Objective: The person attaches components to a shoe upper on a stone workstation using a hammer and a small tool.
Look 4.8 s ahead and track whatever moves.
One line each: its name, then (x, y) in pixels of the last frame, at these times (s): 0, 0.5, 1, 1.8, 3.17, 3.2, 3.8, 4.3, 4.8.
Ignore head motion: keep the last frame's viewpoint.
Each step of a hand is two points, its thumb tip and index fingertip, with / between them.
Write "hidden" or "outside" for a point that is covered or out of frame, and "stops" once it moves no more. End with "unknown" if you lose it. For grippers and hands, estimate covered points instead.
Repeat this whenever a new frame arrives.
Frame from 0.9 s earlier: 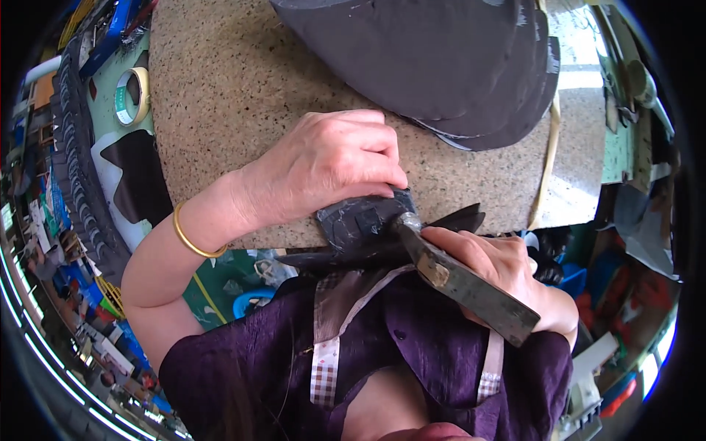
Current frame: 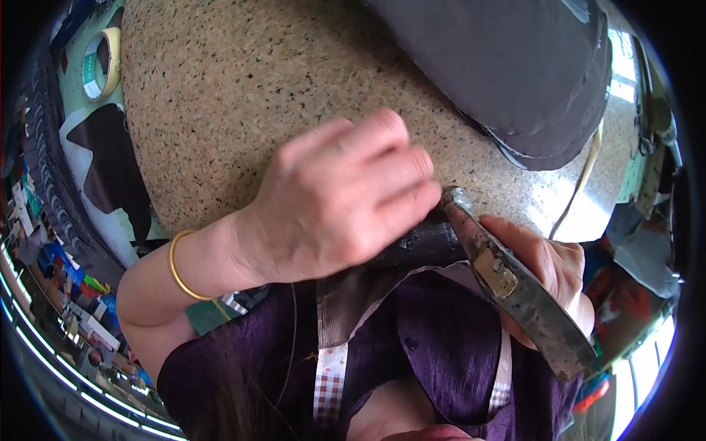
worn metal hammer: (516, 287) (529, 277) (514, 272) (527, 265) (472, 264) (467, 264) (470, 259) (467, 253) (456, 276)
black shoe upper: (419, 243) (424, 241) (425, 243) (423, 253) (379, 257) (378, 256) (392, 254) (401, 247) (405, 221)
left hand: (396, 207)/(418, 189) (389, 225)/(400, 204) (388, 232)/(395, 209) (384, 224)/(386, 208) (352, 243)/(351, 217) (351, 245)/(350, 218) (364, 243)/(349, 221) (372, 250)/(363, 238) (400, 268)/(388, 241)
right hand: (489, 267)/(493, 217) (486, 260)/(484, 206) (487, 259)/(472, 208) (492, 254)/(476, 203) (439, 247)/(405, 208) (439, 247)/(403, 211) (434, 251)/(404, 217) (445, 235)/(407, 200) (449, 275)/(410, 237)

